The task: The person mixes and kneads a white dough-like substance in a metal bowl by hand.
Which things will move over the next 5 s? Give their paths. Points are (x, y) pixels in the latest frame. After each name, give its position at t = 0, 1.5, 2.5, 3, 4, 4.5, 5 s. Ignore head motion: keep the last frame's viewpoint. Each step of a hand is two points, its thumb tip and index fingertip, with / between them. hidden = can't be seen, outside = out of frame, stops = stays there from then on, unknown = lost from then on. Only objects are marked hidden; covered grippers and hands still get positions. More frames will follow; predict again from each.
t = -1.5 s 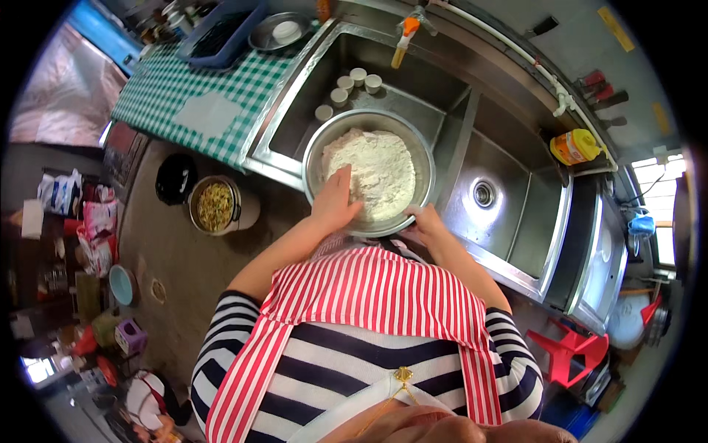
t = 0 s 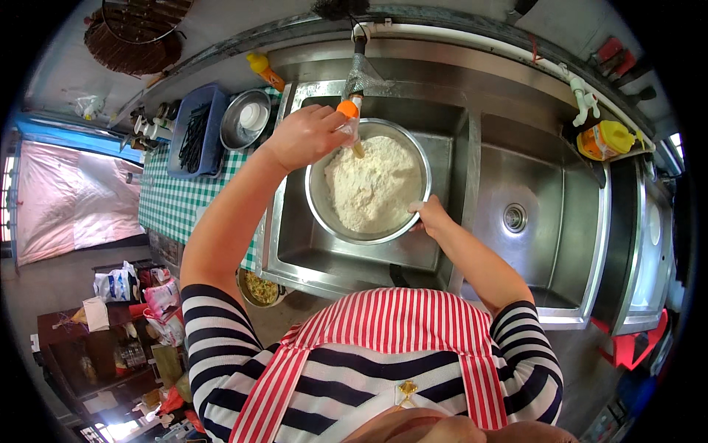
large metal mixing bowl: (368, 182) (358, 182) (349, 181) (365, 179) (345, 182) (365, 163) (384, 168)
white flour dough: (373, 184) (365, 186) (350, 181) (371, 182) (354, 184) (366, 168) (386, 171)
left hand: (341, 140)/(344, 134) (370, 181)/(369, 164) (383, 182)/(374, 160) (363, 187)/(360, 166) (363, 177)/(364, 157) (361, 205)/(368, 187) (398, 209)/(401, 190)
right hand: (409, 207)/(407, 203) (405, 206)/(403, 201) (392, 202)/(392, 197) (407, 205)/(406, 200) (391, 200)/(391, 195) (408, 186)/(408, 180) (421, 198)/(421, 194)

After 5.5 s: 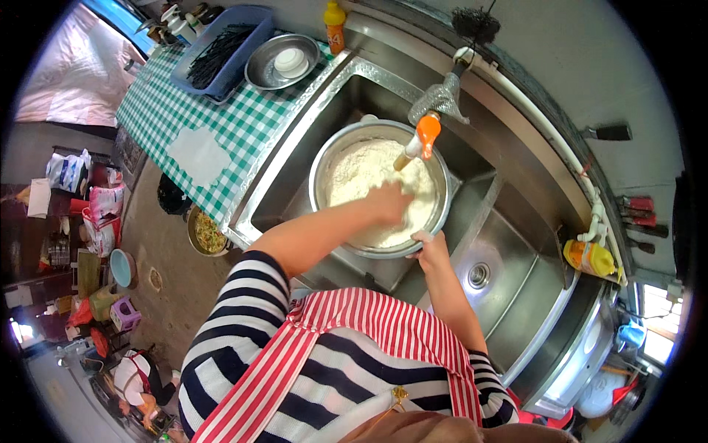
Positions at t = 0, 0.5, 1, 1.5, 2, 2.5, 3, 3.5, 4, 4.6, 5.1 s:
large metal mixing bowl: (379, 188) (373, 173) (357, 165) (404, 181) (392, 196) (388, 217) (280, 266) (284, 262) (281, 265) (275, 275) (274, 275)
white flour dough: (381, 193) (373, 179) (358, 169) (402, 184) (393, 198) (387, 220) (283, 271) (286, 270) (282, 271) (283, 279) (282, 280)
left hand: (399, 223)/(408, 200) (365, 191)/(377, 169) (373, 167)/(379, 158) (401, 231)/(412, 218) (410, 216)/(416, 194) (389, 245)/(395, 219) (300, 289)/(292, 268) (299, 287)/(292, 267) (274, 263)/(262, 244) (304, 274)/(309, 263) (307, 284)/(307, 279)
right hand: (414, 234)/(412, 226) (415, 212)/(413, 204) (398, 198)/(398, 191) (427, 227)/(426, 219) (418, 245)/(418, 236) (416, 264)/(416, 260) (328, 278)/(329, 265) (404, 115)/(448, 108) (328, 250)/(332, 225) (313, 238)/(306, 215) (311, 237)/(300, 214)

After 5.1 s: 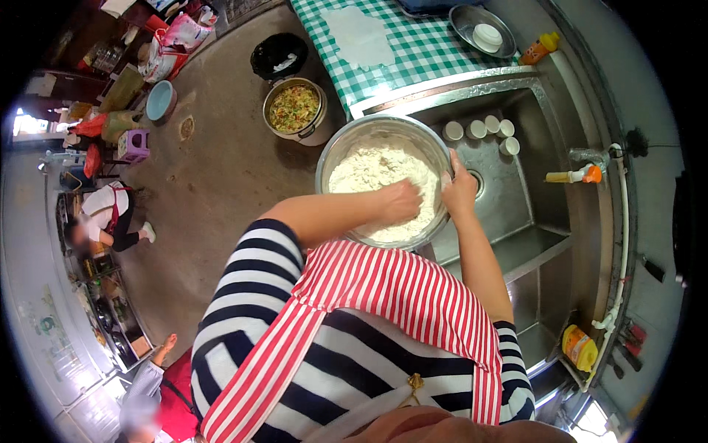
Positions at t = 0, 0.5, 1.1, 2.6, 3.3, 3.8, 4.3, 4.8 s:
large metal mixing bowl: (384, 182) (383, 180) (382, 180) (399, 178) (413, 169) (409, 165) (409, 163) (408, 177)
white flour dough: (383, 192) (382, 187) (382, 191) (400, 185) (410, 172) (401, 172) (404, 168) (407, 181)
left hand: (406, 211)/(407, 207) (392, 212)/(391, 211) (365, 217)/(386, 209) (408, 218)/(410, 216) (401, 200)/(398, 195) (404, 191)/(404, 185) (398, 187)/(401, 167) (404, 209)/(412, 198)
right hand: (447, 174)/(453, 150) (444, 168)/(448, 144) (441, 160)/(442, 135) (454, 199)/(463, 188) (460, 184)/(471, 171) (460, 181)/(474, 168) (458, 181)/(472, 168) (458, 184)/(468, 169)

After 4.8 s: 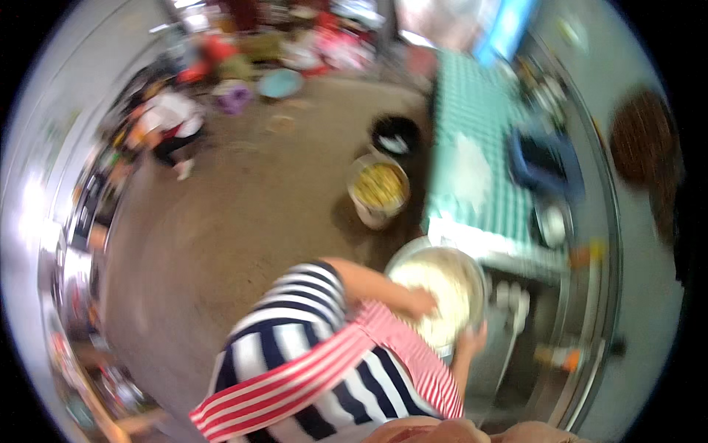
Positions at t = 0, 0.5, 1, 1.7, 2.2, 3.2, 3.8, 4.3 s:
white flour dough: (434, 301) (423, 302) (429, 303) (425, 302) (426, 304) (419, 305) (422, 300) (426, 299)
left hand: (419, 320)/(429, 316) (417, 311)/(424, 295) (424, 306)/(427, 297) (405, 305)/(404, 296) (431, 309)/(432, 301) (426, 320)/(427, 317) (408, 315)/(408, 312) (390, 310)/(396, 309)
right hand: (468, 324)/(482, 317) (468, 321)/(480, 313) (467, 328)/(480, 323) (468, 328)/(483, 321) (470, 325)/(485, 316) (474, 314)/(488, 303) stops

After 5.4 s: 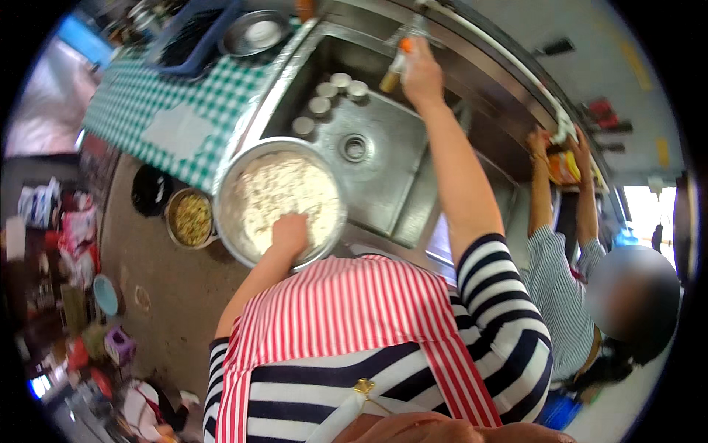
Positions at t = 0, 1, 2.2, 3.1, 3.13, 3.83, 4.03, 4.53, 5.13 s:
large metal mixing bowl: (280, 204) (310, 187) (345, 118) (276, 213) (272, 212) (270, 210) (277, 211) (278, 217) (286, 215)
white flour dough: (288, 202) (316, 192) (346, 125) (275, 216) (269, 216) (271, 216) (283, 218) (287, 221) (292, 217)
left hand: (300, 230)/(301, 224) (318, 188)/(323, 184) (350, 146)/(353, 147) (265, 199)/(259, 185) (259, 200)/(253, 190) (272, 221)/(264, 207) (272, 254)/(271, 246) (277, 240)/(270, 236) (280, 246)/(272, 243)
right hand: (407, 54)/(407, 41) (364, 202)/(357, 195) (397, 130)/(389, 125) (325, 195)/(316, 186) (318, 198)/(309, 190) (308, 190)/(306, 183) (325, 186)/(322, 165) (328, 186)/(325, 163) (336, 182)/(334, 160)

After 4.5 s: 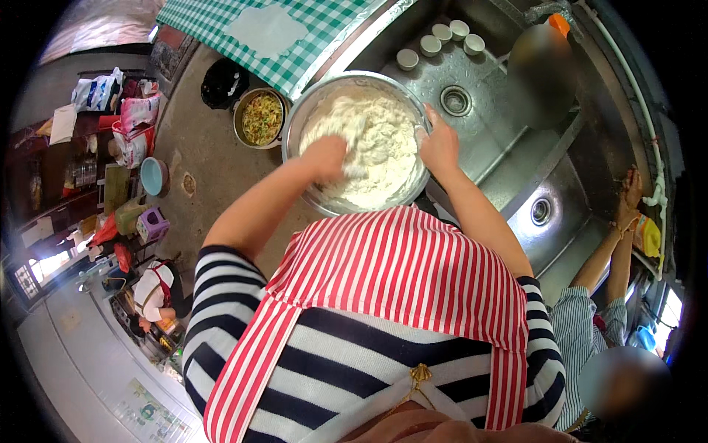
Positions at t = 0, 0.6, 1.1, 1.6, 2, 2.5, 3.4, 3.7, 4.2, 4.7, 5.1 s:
large metal mixing bowl: (356, 144) (365, 145) (367, 143) (376, 135) (370, 124) (365, 127) (396, 143) (382, 88) (367, 107) (353, 124) (339, 117)
white flour dough: (363, 150) (370, 148) (375, 149) (377, 140) (358, 112) (350, 116) (360, 125) (360, 125) (360, 127) (359, 128) (349, 120)
left hand: (347, 166)/(340, 160) (347, 173)/(340, 167) (353, 157)/(349, 151) (366, 151)/(357, 140) (359, 133)/(348, 121) (341, 135)/(335, 123) (355, 143)/(340, 132) (351, 164)/(347, 149) (356, 174)/(345, 160) (359, 144)/(351, 135) (342, 137)/(336, 129)
right hand: (421, 130)/(426, 104) (430, 129)/(435, 104) (434, 130)/(438, 104) (437, 131)/(441, 112) (431, 133)/(434, 113) (425, 136)/(433, 110) (448, 136)/(457, 105) (509, 237)/(488, 123) (568, 292)/(578, 222) (513, 216)/(522, 179) (468, 187)/(481, 165)

